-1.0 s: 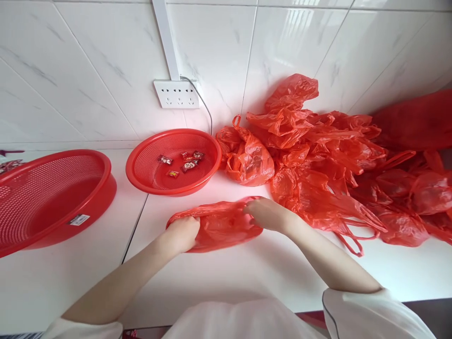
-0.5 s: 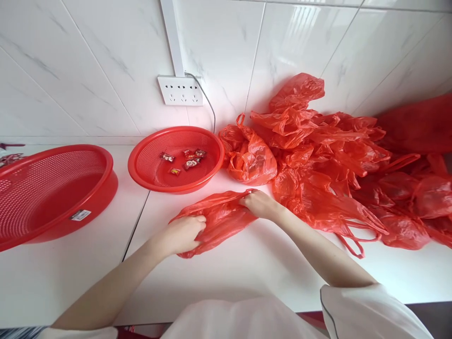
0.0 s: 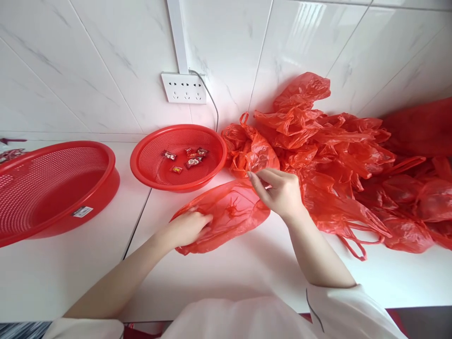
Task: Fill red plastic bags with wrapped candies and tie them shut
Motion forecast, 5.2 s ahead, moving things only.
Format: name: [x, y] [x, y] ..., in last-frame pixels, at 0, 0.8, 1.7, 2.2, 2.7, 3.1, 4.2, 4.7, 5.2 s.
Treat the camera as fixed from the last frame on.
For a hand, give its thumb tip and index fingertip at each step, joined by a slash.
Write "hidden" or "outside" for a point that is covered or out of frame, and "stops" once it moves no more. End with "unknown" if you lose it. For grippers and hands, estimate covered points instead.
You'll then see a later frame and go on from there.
red plastic bag: [225, 217] [217, 215] [228, 225] [219, 221] stops
red plastic colander basket: [179, 157] [179, 157] [176, 143] [204, 140] [182, 139] [182, 137] [179, 133] [203, 142] [193, 139]
dark red and white wrapped candy: [194, 162] [194, 162] [197, 176] [211, 178] [226, 187] [225, 210] stops
small red wrapped candy: [191, 152] [191, 152] [198, 152] [202, 164] [206, 176] [206, 175] [228, 210] [224, 217] [224, 217]
dark wrapped candy: hidden hidden [212, 164] [226, 174] [214, 168] [214, 168] [213, 168] [219, 179] [221, 198]
red and gold wrapped candy: hidden hidden [201, 160] hidden hidden hidden [201, 175] [208, 183] [205, 183]
yellow and red wrapped candy: [177, 169] [177, 169] [181, 186] [196, 185] [188, 184] [188, 183] [187, 182] [195, 184] [191, 184]
dark red and white wrapped candy: [202, 152] [202, 152] [210, 149] [224, 167] [211, 162] [211, 161] [210, 161] [220, 171] [216, 168]
red and white wrapped candy: [169, 155] [169, 155] [175, 156] [200, 174] [191, 173] [190, 172] [189, 171] [197, 174] [195, 173]
left hand: [208, 225]/[205, 234] [200, 226]/[204, 204] [187, 197]/[190, 187] [198, 204]/[204, 193] [190, 198]/[196, 192] [191, 199]/[196, 190] [189, 198]/[194, 188] [194, 202]/[200, 196] [192, 200]/[198, 193]
right hand: [253, 179]/[255, 188] [239, 215]/[229, 197] [220, 228]/[227, 229] [208, 207]/[204, 186] [228, 192]/[223, 187] [235, 195]/[233, 199] [226, 210]/[221, 211] [219, 200]/[217, 182] [224, 199]/[219, 198]

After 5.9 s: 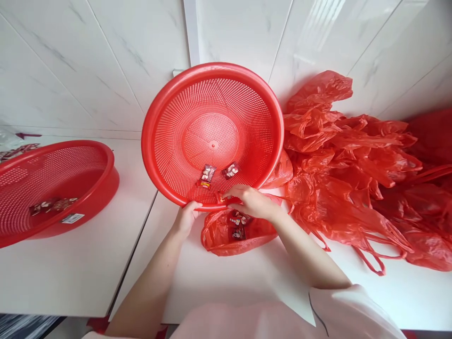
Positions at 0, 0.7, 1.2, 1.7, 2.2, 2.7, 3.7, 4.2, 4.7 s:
red plastic colander basket: [213, 137] [206, 138] [218, 140] [217, 140] [200, 136] [224, 140] [209, 134] [236, 146] [216, 143]
red and gold wrapped candy: [222, 197] [234, 197] [244, 233] stops
yellow and red wrapped candy: [206, 185] [203, 184] [213, 187] [214, 185] [232, 199] [248, 226] stops
dark red and white wrapped candy: [231, 170] [228, 170] [239, 173] [236, 172] [227, 168] [238, 174] [255, 221] stops
red and white wrapped candy: [208, 173] [205, 173] [215, 176] [214, 175] [204, 173] [217, 177] [209, 173] [224, 194] [239, 213]
left hand: [202, 203]/[209, 197] [201, 202]/[208, 195] [212, 207]/[218, 200] [211, 207]/[217, 199] [202, 201]/[209, 195] [214, 208]/[221, 199] [207, 204]/[213, 191] [214, 211]/[222, 199] [206, 205]/[215, 199]
right hand: [230, 207]/[222, 200] [236, 195]/[226, 191] [220, 208]/[214, 188] [217, 214]/[212, 186] [236, 198]/[223, 194] [232, 189]/[232, 173] [246, 193]/[256, 200] [225, 208]/[218, 191] [240, 209]/[235, 205]

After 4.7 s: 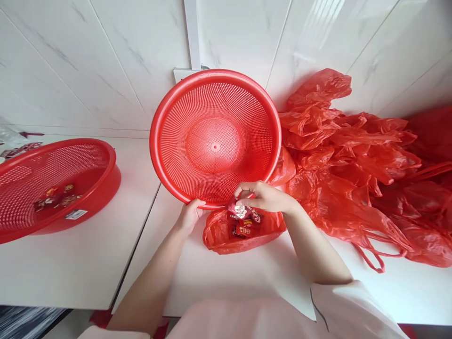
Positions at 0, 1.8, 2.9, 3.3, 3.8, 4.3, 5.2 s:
red plastic bag: [242, 231] [242, 231] [242, 231] [242, 231] [242, 231] [243, 225] [205, 238]
red plastic colander basket: [215, 139] [255, 69] outside [15, 236] [1, 229] stops
red plastic colander basket: [55, 187] [74, 172] [179, 160] [179, 163] [178, 154] stops
red and white wrapped candy: [239, 209] [249, 233] [249, 233] [249, 233] [249, 233] hidden hidden
left hand: [206, 201]/[215, 195] [105, 196]/[80, 198] [146, 188]/[148, 180] [110, 203]/[114, 195] [193, 231]/[187, 224] [193, 211]/[181, 224] [232, 199]/[227, 202]
right hand: [239, 205]/[234, 201] [303, 156]/[311, 141] [133, 240]/[131, 220] [100, 234]/[105, 208] [258, 201]/[253, 191] unknown

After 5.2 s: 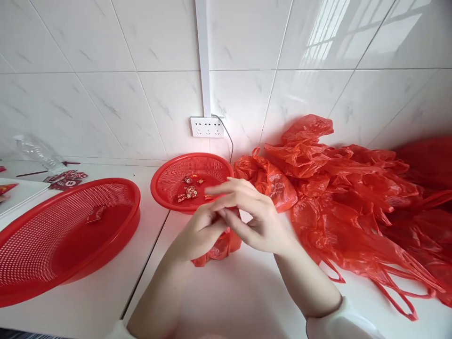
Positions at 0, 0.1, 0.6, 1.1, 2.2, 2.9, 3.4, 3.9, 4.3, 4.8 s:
red plastic bag: [218, 243] [213, 235] [210, 220] [226, 215] [242, 211] [261, 230] [376, 257] [413, 244] [441, 234] [441, 234]
red plastic bag: hidden hidden hidden hidden hidden [339, 225] [339, 225] [339, 225] [314, 231] [252, 222]
red plastic bag: hidden hidden hidden hidden hidden [359, 240] [359, 240] [359, 240] [329, 249] [278, 259]
left hand: [237, 219]/[233, 222] [227, 201]/[225, 220] [213, 184]/[223, 194] [220, 208]/[234, 209] [175, 205]/[175, 198] [218, 217]/[221, 204] [217, 205]/[216, 202] [218, 207]/[217, 205] [223, 212]/[223, 210] [253, 246]/[255, 223]
right hand: [231, 210]/[215, 210] [229, 208]/[216, 201] [240, 224]/[236, 228] [241, 191]/[231, 179] [315, 163]/[297, 187] [247, 226]/[246, 204] [380, 238]/[348, 212] unknown

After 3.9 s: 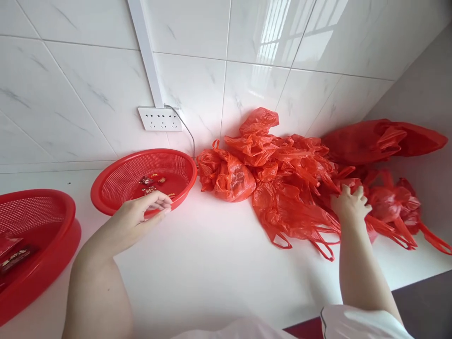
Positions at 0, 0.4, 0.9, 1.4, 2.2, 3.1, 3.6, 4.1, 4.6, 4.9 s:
red plastic bag: [324, 211] [340, 200] stops
red plastic bag: [282, 209] [264, 214] [204, 219] [202, 241] [171, 227] [181, 237] [185, 252] [177, 251] [183, 244] [178, 264]
red plastic bag: [295, 217] [277, 227] [232, 248] [261, 229] stops
left hand: [170, 210]/[171, 207] [176, 214]/[178, 211] [208, 242]/[211, 219] [63, 210]/[61, 207] [137, 237]/[144, 224] [180, 252]/[174, 251] [166, 260]/[183, 254] [173, 262]/[182, 241] [166, 258]/[176, 237] [141, 211]/[157, 220]

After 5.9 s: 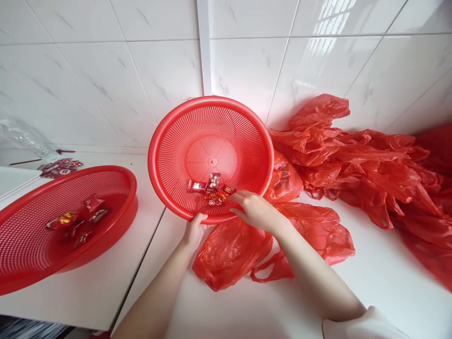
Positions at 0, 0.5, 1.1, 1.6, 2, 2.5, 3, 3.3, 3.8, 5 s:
red plastic colander basket: [210, 160] [229, 164] [214, 162] [231, 163] [219, 161] [221, 159] stops
red and gold wrapped candy: [228, 190] [233, 200] [242, 239] stops
red candy with gold emblem: [221, 196] [226, 195] [231, 194] [239, 197] [234, 200] [236, 204] [236, 209] [235, 210] [232, 214] [233, 250]
red and white wrapped candy: [214, 181] [226, 185] [219, 184] [229, 188] [229, 192] [229, 191] [231, 191] [232, 191] [233, 192] [230, 196]
left hand: [208, 214]/[214, 206] [216, 221]/[222, 212] [212, 216]/[217, 209] [217, 221]/[219, 218] [211, 216]/[215, 212] [212, 217]/[217, 211] stops
right hand: [232, 208]/[229, 203] [232, 205]/[231, 196] [242, 220]/[239, 225] [242, 201]/[238, 194] [239, 198]/[231, 193] [237, 205]/[230, 193] [237, 209]/[230, 197] [237, 211]/[229, 199] [235, 216]/[232, 211] [234, 197]/[231, 191]

